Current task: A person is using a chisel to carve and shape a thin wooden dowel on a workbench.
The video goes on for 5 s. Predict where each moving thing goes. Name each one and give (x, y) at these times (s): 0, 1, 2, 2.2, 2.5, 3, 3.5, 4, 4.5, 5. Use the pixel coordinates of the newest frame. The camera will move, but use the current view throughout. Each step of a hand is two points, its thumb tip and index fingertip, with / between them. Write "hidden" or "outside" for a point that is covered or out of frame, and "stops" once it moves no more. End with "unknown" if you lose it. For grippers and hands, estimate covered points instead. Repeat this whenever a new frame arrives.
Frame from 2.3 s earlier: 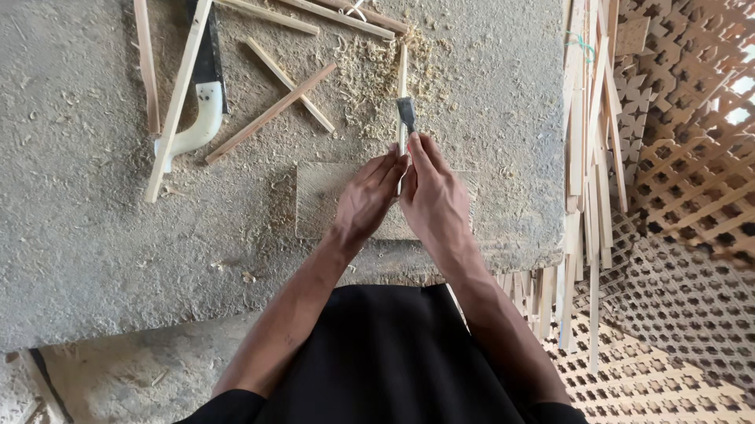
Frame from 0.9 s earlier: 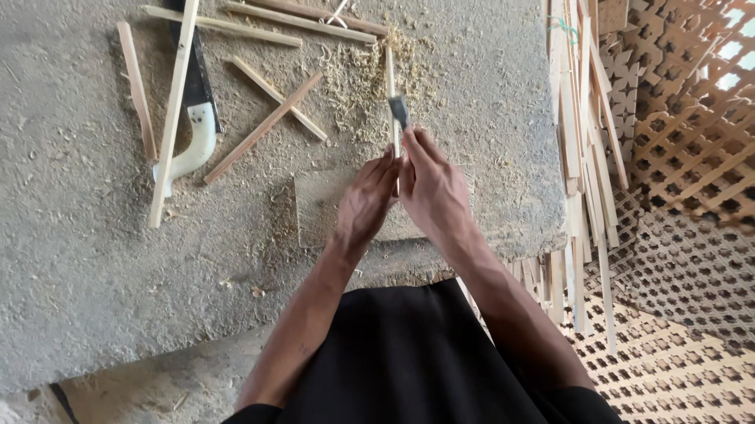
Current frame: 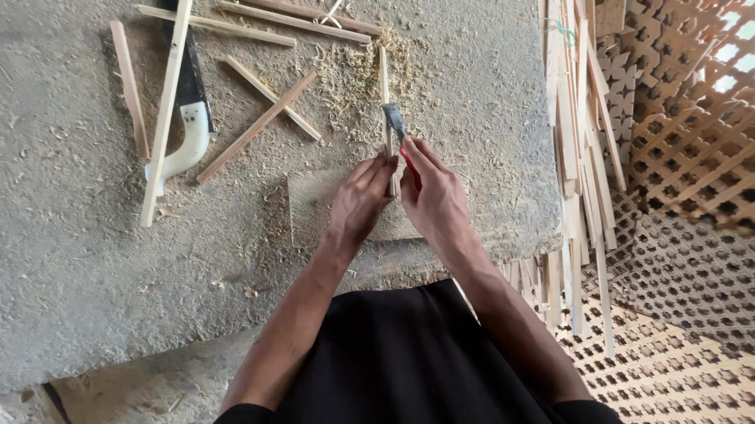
red-handled chisel: (402, 141) (402, 134) (398, 121) (399, 99) (398, 109) (400, 121) (399, 115) (397, 88) (396, 84) (400, 81)
right hand: (410, 172)/(404, 141) (404, 165)/(400, 131) (402, 157)/(397, 121) (400, 134)/(394, 99) (401, 147)/(392, 112) (404, 160)/(395, 124) (401, 154)/(392, 118) (398, 124)/(391, 90) (399, 119)/(389, 85) (404, 109)/(393, 80)

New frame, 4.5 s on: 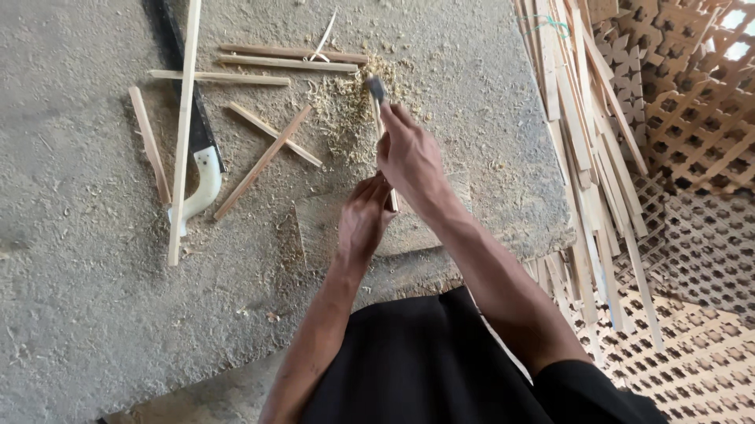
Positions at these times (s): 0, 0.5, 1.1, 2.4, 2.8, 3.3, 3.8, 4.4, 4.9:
red-handled chisel: (383, 107) (387, 104) (457, 216) (476, 215) (476, 218) (450, 212) (428, 211) (415, 201) (414, 202)
thin pale wooden dowel: (381, 141) (382, 139) (373, 138) (386, 137) (379, 163) (385, 177) (382, 167) (376, 162) (371, 160)
left hand: (394, 199)/(393, 185) (399, 206)/(394, 176) (396, 193)/(377, 173) (370, 136)/(380, 128) (396, 183)/(373, 161) (400, 198)/(378, 185) (384, 179)/(394, 179) (376, 178)/(378, 168) (375, 181)/(375, 174)
right hand: (391, 140)/(378, 110) (394, 129)/(382, 103) (458, 253)/(458, 219) (484, 247)/(482, 204) (485, 246)/(477, 205) (460, 237)/(451, 202) (435, 231)/(420, 195) (422, 213)/(414, 187) (419, 215)/(409, 191)

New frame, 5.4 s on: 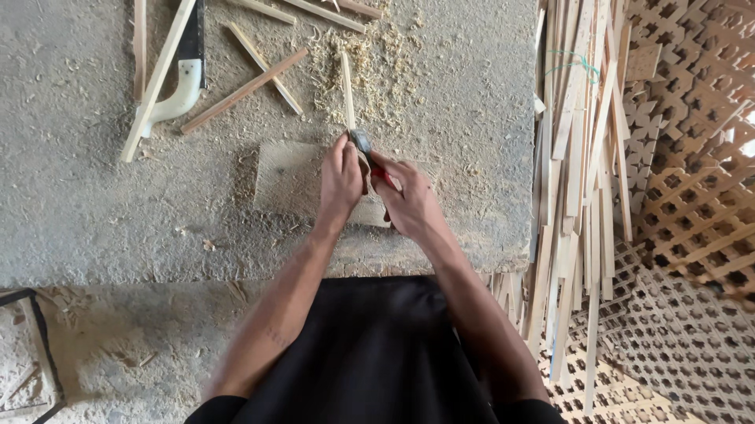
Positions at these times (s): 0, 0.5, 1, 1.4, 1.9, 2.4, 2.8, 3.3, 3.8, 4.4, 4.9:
red-handled chisel: (374, 167) (370, 163) (367, 156) (367, 151) (363, 127) (396, 183) (375, 160) (357, 153) (356, 149) (359, 153) (359, 141)
thin pale wooden dowel: (350, 121) (349, 118) (346, 113) (349, 116) (347, 126) (342, 119) (343, 115) (347, 106) stops
left hand: (351, 143)/(355, 137) (349, 147)/(357, 142) (355, 140)/(356, 135) (352, 148)/(353, 141) (351, 151)/(365, 157) (339, 134)/(358, 149) (330, 129)/(345, 155) (343, 130)/(352, 154) (338, 132)/(350, 156) (343, 130)/(356, 156) (342, 134)/(356, 160)
right hand: (376, 175)/(377, 156) (371, 173)/(371, 151) (367, 168)/(368, 147) (368, 164)/(368, 141) (359, 137)/(359, 119) (394, 221)/(405, 174) (372, 190)/(383, 158) (357, 177)/(364, 152) (355, 173)/(363, 149) (361, 179)/(367, 155) (360, 164)/(367, 139)

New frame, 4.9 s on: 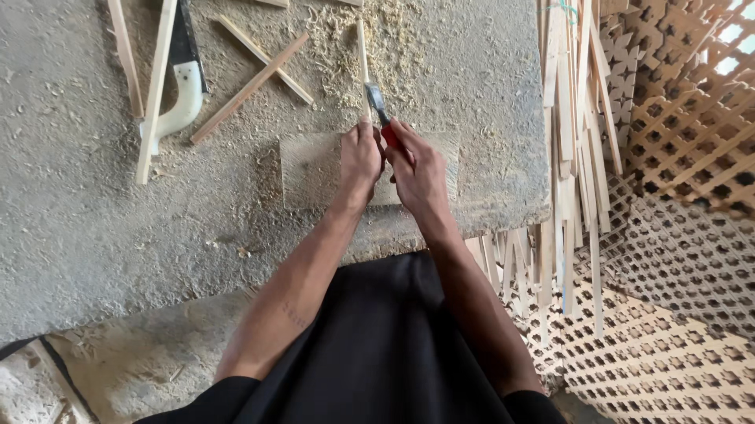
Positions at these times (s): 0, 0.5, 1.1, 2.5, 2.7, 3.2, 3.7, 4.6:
red-handled chisel: (386, 126) (386, 130) (389, 124) (391, 137) (388, 129) (384, 119) (384, 118) (390, 140)
right hand: (391, 149)/(393, 123) (390, 155)/(388, 128) (397, 148)/(394, 119) (395, 163)/(392, 136) (393, 156)/(392, 128) (386, 144)/(384, 117) (387, 140)/(386, 113) (398, 166)/(396, 140)

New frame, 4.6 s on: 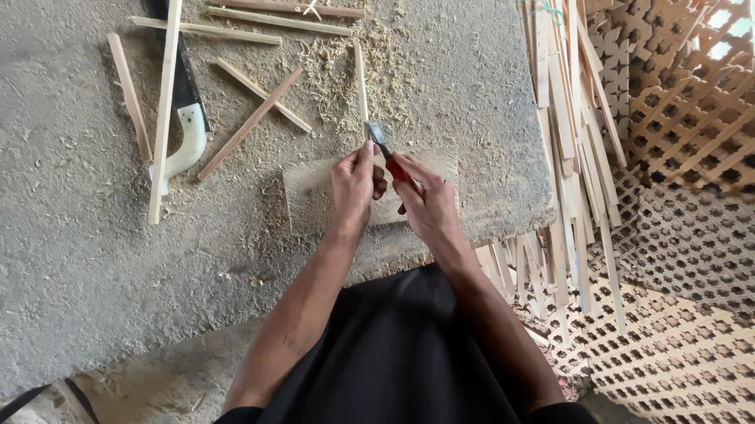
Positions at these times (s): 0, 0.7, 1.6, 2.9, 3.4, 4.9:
red-handled chisel: (389, 159) (391, 165) (388, 148) (387, 159) (388, 160) (384, 139)
left hand: (368, 145)/(379, 155) (366, 154)/(377, 150) (368, 153)/(383, 156) (363, 150)/(376, 152) (365, 149)/(377, 150) (369, 147)/(380, 170)
right hand: (398, 183)/(395, 158) (397, 188)/(395, 163) (396, 172)/(391, 148) (391, 183)/(388, 156) (392, 186)/(387, 157) (390, 165)/(385, 137)

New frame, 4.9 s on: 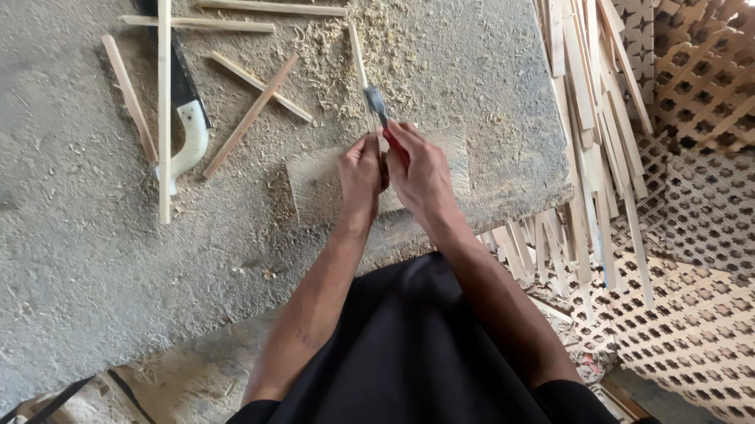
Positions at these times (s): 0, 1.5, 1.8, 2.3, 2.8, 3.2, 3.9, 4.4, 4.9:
red-handled chisel: (386, 125) (383, 111) (384, 119) (383, 117) (387, 132) (388, 147) (389, 135) (388, 126) (385, 119)
left hand: (371, 134)/(384, 158) (368, 134)/(386, 142) (371, 137)/(388, 138) (371, 135)/(388, 148) (363, 136)/(382, 135) (365, 137)/(385, 138) stops
right hand: (393, 152)/(386, 123) (391, 132)/(387, 109) (391, 140)/(386, 117) (389, 137)/(384, 116) (398, 153)/(386, 129) (397, 168)/(387, 142) (402, 154)/(392, 134) (399, 145)/(391, 124) (397, 141)/(388, 119)

